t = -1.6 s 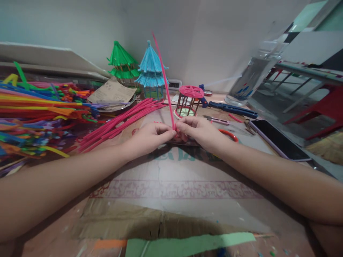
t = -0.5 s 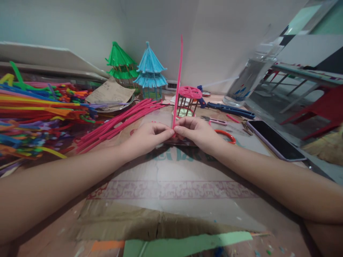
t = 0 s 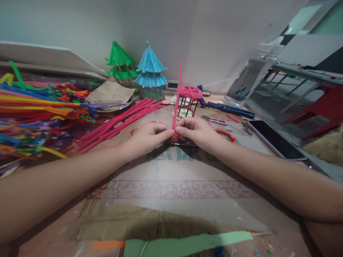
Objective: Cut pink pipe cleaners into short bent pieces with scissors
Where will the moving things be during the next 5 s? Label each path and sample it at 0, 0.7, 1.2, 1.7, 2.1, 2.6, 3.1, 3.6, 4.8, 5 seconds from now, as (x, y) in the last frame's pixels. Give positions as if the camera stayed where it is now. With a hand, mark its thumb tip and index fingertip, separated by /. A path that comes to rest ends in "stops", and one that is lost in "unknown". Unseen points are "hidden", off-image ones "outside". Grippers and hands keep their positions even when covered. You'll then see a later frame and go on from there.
long pink pipe cleaner: (178, 94) (177, 100) (176, 83) (179, 82) (182, 84) (188, 56) (203, 48) (180, 75) (158, 56) (167, 82)
scissors with yellow and orange handles: (216, 137) (216, 137) (216, 137) (216, 137) (216, 137) (216, 137) (216, 137) (216, 137) (223, 129) (224, 127)
left hand: (174, 131)/(168, 142) (176, 133)/(171, 143) (175, 132)/(174, 141) (175, 130)/(169, 142) (177, 136)/(177, 139) (179, 138)/(179, 141) (176, 130)/(177, 139) (175, 126)/(174, 137) (161, 107)/(163, 118) (166, 119)/(166, 129)
right hand: (174, 129)/(178, 133) (172, 131)/(179, 132) (172, 128)/(177, 130) (171, 127)/(178, 130) (173, 125)/(179, 129) (173, 126)/(177, 129) (175, 122)/(178, 129) (203, 134)/(193, 128) unknown

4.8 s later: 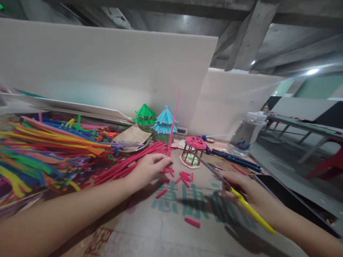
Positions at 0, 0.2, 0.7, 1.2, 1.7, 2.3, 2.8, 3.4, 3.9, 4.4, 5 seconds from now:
long pink pipe cleaner: (174, 124) (178, 139) (193, 145) (204, 136) (212, 123) (203, 138) (189, 142) (187, 141) (187, 142) stops
scissors with yellow and orange handles: (226, 185) (227, 184) (223, 198) (222, 201) (222, 202) (221, 203) (220, 189) (207, 191) (219, 191) stops
short pink pipe cleaner piece: (192, 222) (192, 222) (192, 222) (192, 222) (192, 222) (192, 222) (192, 222) (192, 222) (192, 228) (191, 214) hidden
left hand: (172, 158)/(172, 167) (175, 169)/(174, 177) (182, 182)/(182, 191) (185, 188)/(185, 194) (184, 189)/(185, 195) (183, 187)/(182, 198) (175, 172)/(175, 178) (169, 166)/(169, 168) (170, 168)/(170, 168) (170, 169)/(171, 169) (170, 162)/(168, 162)

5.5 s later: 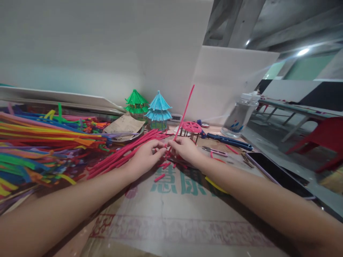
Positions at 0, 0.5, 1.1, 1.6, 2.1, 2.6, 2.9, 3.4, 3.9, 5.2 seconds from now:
long pink pipe cleaner: (184, 114) (236, 122) (208, 104) (193, 118) (193, 114) (181, 114) (188, 115) (185, 117) (182, 115) (179, 118)
left hand: (168, 149)/(168, 150) (177, 161)/(180, 159) (176, 159)/(174, 161) (174, 158)/(174, 160) (177, 158)/(177, 163) (177, 160)/(177, 164) (177, 160)/(177, 163) (176, 159)/(177, 162) (179, 162)/(177, 164) (177, 160)/(175, 163)
right hand: (168, 141)/(168, 149) (181, 148)/(179, 155) (176, 153)/(176, 157) (176, 153)/(178, 155) (176, 153)/(178, 157) (175, 154)/(176, 156) (174, 155)/(179, 156) (174, 155)/(178, 157) (173, 156)/(177, 157) (172, 167)/(168, 147)

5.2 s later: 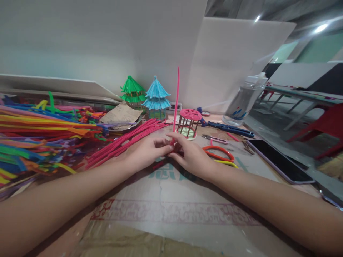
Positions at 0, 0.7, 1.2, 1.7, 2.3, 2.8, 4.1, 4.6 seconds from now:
long pink pipe cleaner: (177, 104) (181, 99) (192, 94) (187, 102) (190, 106) (191, 102) (184, 108) (185, 102)
left hand: (174, 147)/(173, 150) (175, 148)/(176, 152) (174, 147)/(177, 152) (177, 149)/(178, 157) stops
right hand: (170, 154)/(166, 135) (172, 146)/(176, 148) (173, 142)/(179, 147) (172, 143)/(177, 147) (173, 144)/(176, 145) (173, 144)/(177, 145) stops

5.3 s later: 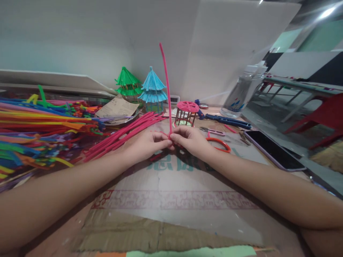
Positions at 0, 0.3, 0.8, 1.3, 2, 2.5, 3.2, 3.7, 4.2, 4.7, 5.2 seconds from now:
long pink pipe cleaner: (168, 89) (175, 81) (176, 85) (177, 97) (177, 77) (175, 84) (182, 74) (186, 75) (186, 86) (186, 92) (179, 102)
scissors with yellow and orange handles: (212, 146) (212, 146) (212, 146) (212, 146) (202, 144) (220, 140) (213, 152) stops
left hand: (174, 143)/(173, 146) (174, 142)/(174, 147) (174, 142)/(174, 146) (174, 139)/(173, 146) (173, 139)/(173, 146) (171, 138)/(172, 144) (173, 144)/(175, 149) (173, 145)/(175, 152) (173, 145)/(175, 154) (173, 146)/(175, 154) (174, 144)/(175, 152)
right hand: (169, 136)/(171, 138) (169, 137)/(172, 140) (169, 136)/(173, 138) (196, 141)/(191, 135) (213, 151)/(198, 139) (212, 147)/(208, 137) (207, 165)/(204, 153) (206, 164)/(206, 156) stops

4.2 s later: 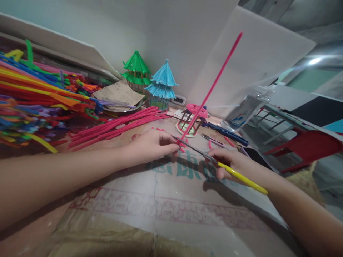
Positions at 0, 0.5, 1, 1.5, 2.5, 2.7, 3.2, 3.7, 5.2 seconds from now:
long pink pipe cleaner: (211, 89) (209, 94) (197, 103) (184, 110) (177, 122) (177, 122) (178, 114) hidden (204, 100)
scissors with yellow and orange handles: (218, 163) (219, 164) (218, 163) (216, 162) (208, 160) (212, 170) stops
left hand: (180, 148)/(180, 158) (180, 149)/(179, 159) (181, 147)/(180, 155) (181, 143)/(178, 150) (166, 128)/(167, 129) (167, 126)/(167, 131) (167, 125)/(168, 130) (168, 125)/(169, 130) (174, 136)/(174, 136)
right hand: (210, 175)/(208, 166) (211, 175)/(208, 166) (209, 174)/(207, 166) (207, 170)/(209, 167) (209, 156)/(199, 149) (189, 137)/(179, 132) (171, 131)/(170, 133) (170, 125)/(167, 118) (179, 131)/(182, 137)

